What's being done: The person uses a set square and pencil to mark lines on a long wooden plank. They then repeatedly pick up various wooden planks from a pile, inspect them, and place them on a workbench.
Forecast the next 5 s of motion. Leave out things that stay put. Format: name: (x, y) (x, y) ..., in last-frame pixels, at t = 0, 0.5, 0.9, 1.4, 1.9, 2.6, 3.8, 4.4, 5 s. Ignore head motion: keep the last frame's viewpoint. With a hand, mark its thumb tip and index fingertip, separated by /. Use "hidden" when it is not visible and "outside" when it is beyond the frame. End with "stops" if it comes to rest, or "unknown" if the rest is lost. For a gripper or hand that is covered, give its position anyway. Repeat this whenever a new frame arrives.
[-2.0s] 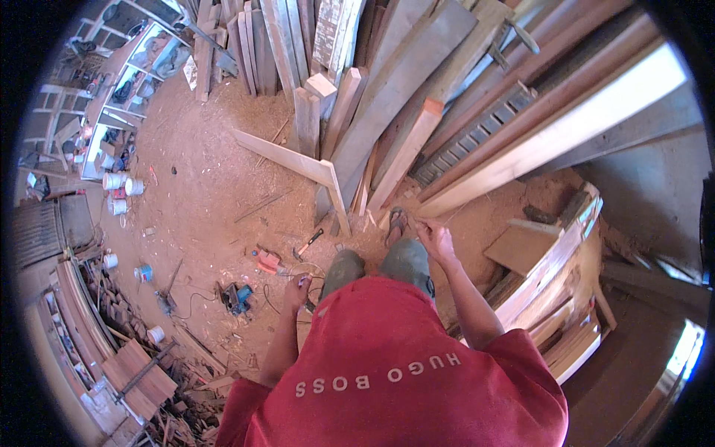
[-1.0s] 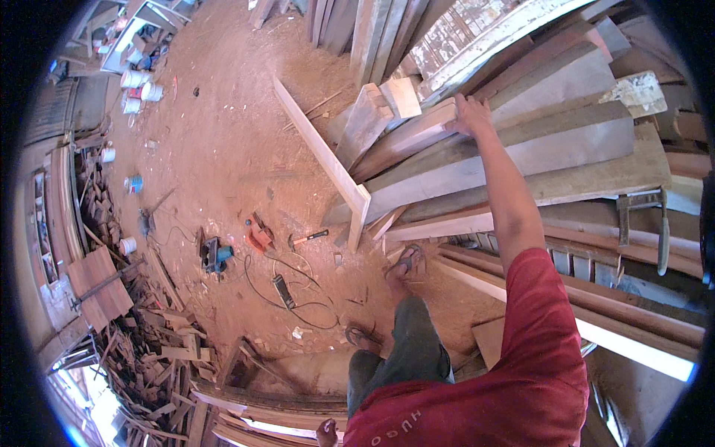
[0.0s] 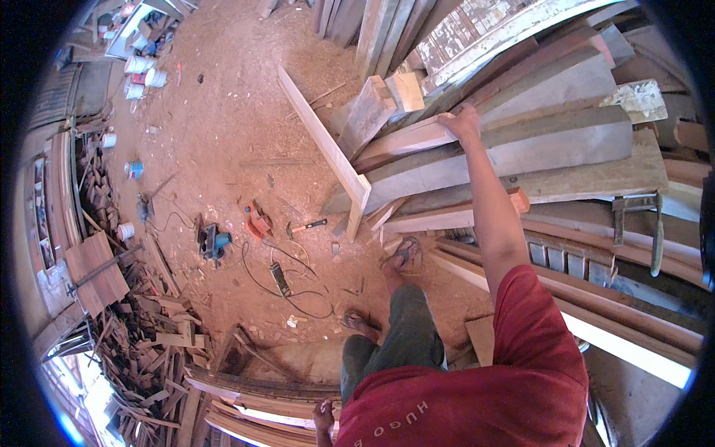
pale wooden plank with a long crack: (407, 137) (389, 139) (392, 211) (373, 407) (343, 404) outside outside outside outside
wooden plank with a mortise hole: (410, 145) (394, 147) (394, 196) (392, 408) (352, 418) outside (251, 439) (259, 434) (259, 436)
left hand: (329, 400)/(329, 401) (327, 394)/(329, 395) (297, 349)/(302, 345) (377, 320)/(421, 355) (361, 401)/(371, 419) outside outside outside outside
right hand: (436, 119)/(459, 109) (415, 123)/(438, 101) (424, 234)/(439, 185) outside outside (256, 446)/(272, 446) (231, 418)/(228, 423) (249, 419)/(242, 424) (249, 421)/(240, 424)

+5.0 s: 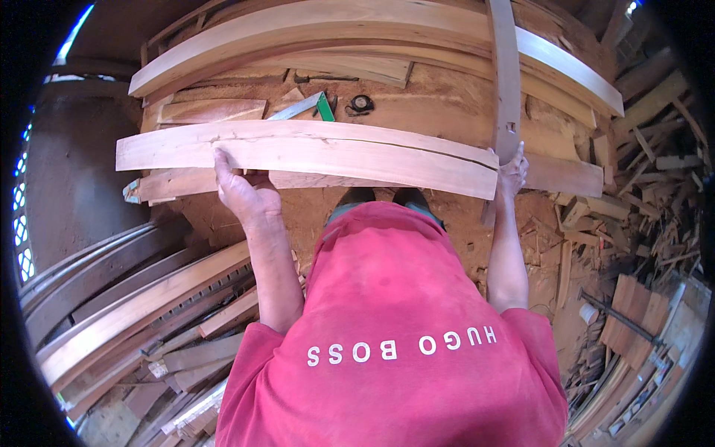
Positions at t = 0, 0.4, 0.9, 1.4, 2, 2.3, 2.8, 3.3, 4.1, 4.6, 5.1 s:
pale wooden plank with a long crack: (313, 148) (309, 146) (276, 165) (268, 176) (226, 173) (225, 147) (336, 156) (353, 170) (358, 167) (377, 170) (378, 171)
wooden plank with a mortise hole: (506, 89) (478, 77) (478, 77) (478, 77) (478, 77) (478, 77) (478, 77) (478, 77) (508, 112) (504, 114) (361, 97)
left hand: (212, 154)/(229, 141) (189, 149)/(203, 134) (154, 150)/(149, 149) (152, 171)/(146, 172) (181, 170)/(174, 167) (197, 168)/(206, 147) (183, 181)/(194, 169) (214, 186)/(220, 184) (239, 198)/(228, 167) (258, 190)/(255, 161) (259, 190)/(261, 164)
right hand: (496, 151)/(525, 143) (506, 189)/(470, 152) (425, 181)/(428, 164) (434, 192)/(435, 180) (450, 218)/(444, 166) (338, 227)/(336, 152) (415, 186)/(410, 143) (389, 183)/(383, 148) (497, 160)/(525, 160) (504, 179)/(535, 175) (453, 208)/(482, 185)

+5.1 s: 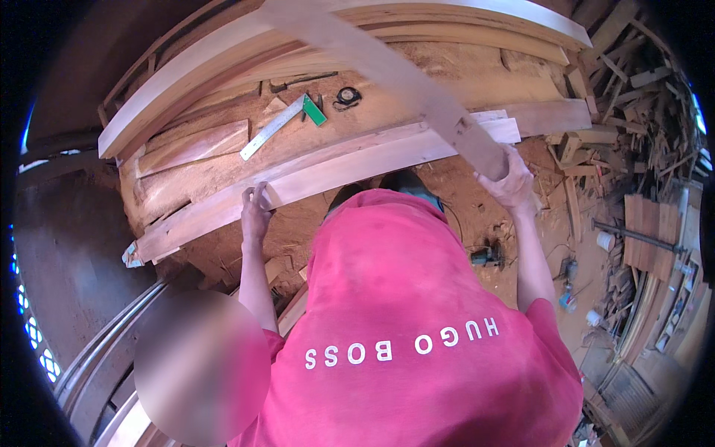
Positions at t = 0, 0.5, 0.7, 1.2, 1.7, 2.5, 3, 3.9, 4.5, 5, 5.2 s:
pale wooden plank with a long crack: (382, 159) (344, 171) (378, 133) stops
wooden plank with a mortise hole: (393, 76) (305, 175) (267, 189) (116, 293) (97, 332) (101, 331) (346, 175) (369, 169) (328, 186) (338, 185) (347, 182)
left hand: (269, 211)/(265, 183) (262, 206)/(245, 182) (218, 191)/(217, 178) (195, 200)/(188, 196) (180, 229)/(183, 205) (168, 218)/(160, 198) (182, 235)/(186, 217) (253, 205)/(241, 194) (267, 217)/(250, 192) (261, 212)/(256, 186) (261, 211)/(255, 187)
right hand: (481, 172)/(501, 143) (446, 193)/(452, 156) (440, 200)/(447, 159) (440, 205)/(440, 164) (446, 188)/(457, 159) (439, 191)/(441, 154) (444, 177)/(444, 147) (453, 146)/(445, 118) (470, 157)/(459, 122) stops

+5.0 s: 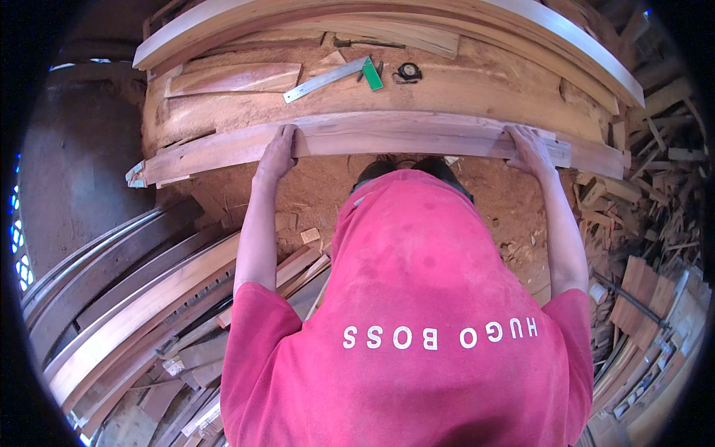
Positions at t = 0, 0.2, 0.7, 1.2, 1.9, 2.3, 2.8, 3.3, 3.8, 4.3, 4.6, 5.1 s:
wooden plank with a mortise hole: (425, 135) (429, 137) (444, 135) (455, 136) (459, 138) (460, 136) (454, 135) (455, 134) (433, 137) (429, 137) (429, 134) (424, 131)
left hand: (291, 157)/(294, 129) (291, 157)/(293, 131) (294, 165)/(279, 140) (295, 157)/(288, 149) (296, 155)/(287, 149) (295, 156)/(288, 151) (297, 156)/(291, 151) (291, 159)/(286, 153) (294, 160)/(287, 155) (295, 160)/(289, 156) (298, 161)/(290, 157) (304, 156)/(298, 150)
right hand: (513, 163)/(509, 128) (512, 163)/(508, 128) (553, 165)/(580, 145) (543, 169)/(553, 161) (544, 168)/(553, 164) (542, 166)/(554, 164) (542, 167)/(554, 165) (551, 169)/(557, 166) (556, 170)/(559, 166) (556, 169)/(559, 165) (555, 171)/(559, 165) (549, 171)/(561, 164)

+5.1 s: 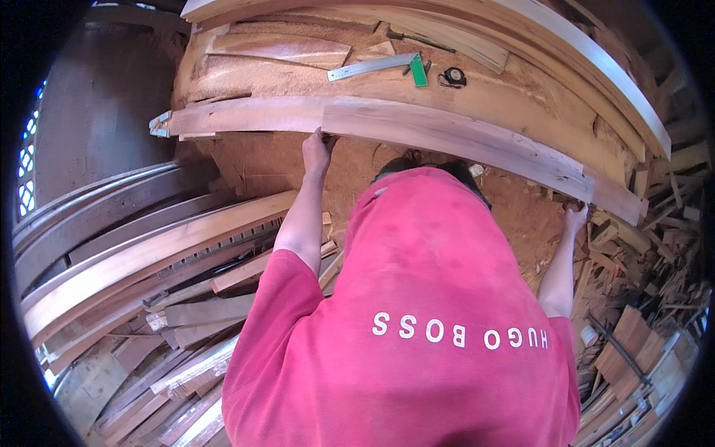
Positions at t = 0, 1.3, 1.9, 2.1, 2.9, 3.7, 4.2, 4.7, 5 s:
wooden plank with a mortise hole: (458, 136) (442, 142) (428, 149) stops
left hand: (336, 136)/(331, 129) (340, 137)/(334, 130) (338, 132)/(333, 126) (357, 147)/(336, 138) (367, 276)/(361, 273) (427, 331)/(427, 330) (385, 341)/(386, 338) (370, 338)/(375, 336) (365, 349)/(372, 347)
right hand: (569, 200)/(581, 196) (536, 234)/(538, 223) (547, 241)/(548, 232) (541, 235)/(541, 224) (435, 192)/(449, 188) (327, 241)/(330, 229) (244, 278)/(245, 274) (220, 286)/(213, 284) (219, 286)/(217, 287)

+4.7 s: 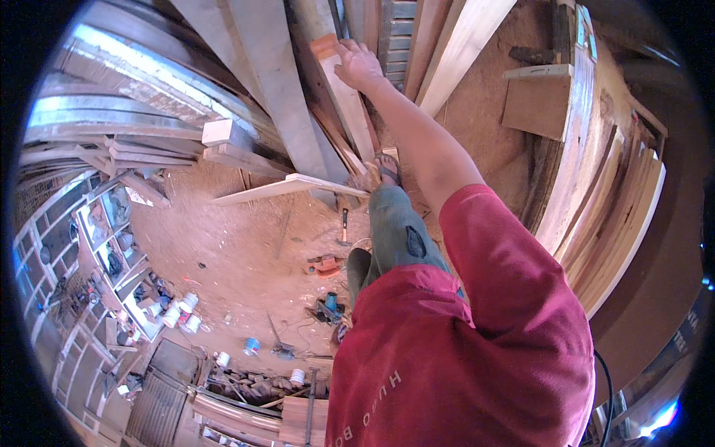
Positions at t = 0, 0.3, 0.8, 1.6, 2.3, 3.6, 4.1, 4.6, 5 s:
wooden beam with an orange end: (346, 98) (346, 99) (381, 90) (386, 87) (386, 87) (386, 87) (386, 87) (386, 87) hidden
narrow reddish-brown plank: hidden hidden (323, 82) (314, 86) (331, 84) (432, 183) (493, 261) (472, 357) (442, 358)
pinkish board with swirled grain: (338, 142) (338, 142) (338, 142) (338, 142) (338, 142) (326, 131) (426, 174) (478, 331) (485, 339)
left hand: (342, 326)/(339, 322) (335, 333)/(331, 329) (337, 317)/(333, 311) (372, 341)/(370, 338) (362, 315)/(358, 311) (351, 159)/(355, 156) (404, 185)/(407, 167) (433, 400)/(471, 328) (478, 372)/(507, 328)
right hand: (337, 67)/(336, 47) (331, 57)/(324, 48) (390, 58)/(386, 47) (306, 47)/(300, 37) (339, 76)/(341, 60) (477, 215)/(498, 207) (508, 307)/(525, 305) (472, 376)/(482, 377) (444, 370)/(452, 372)

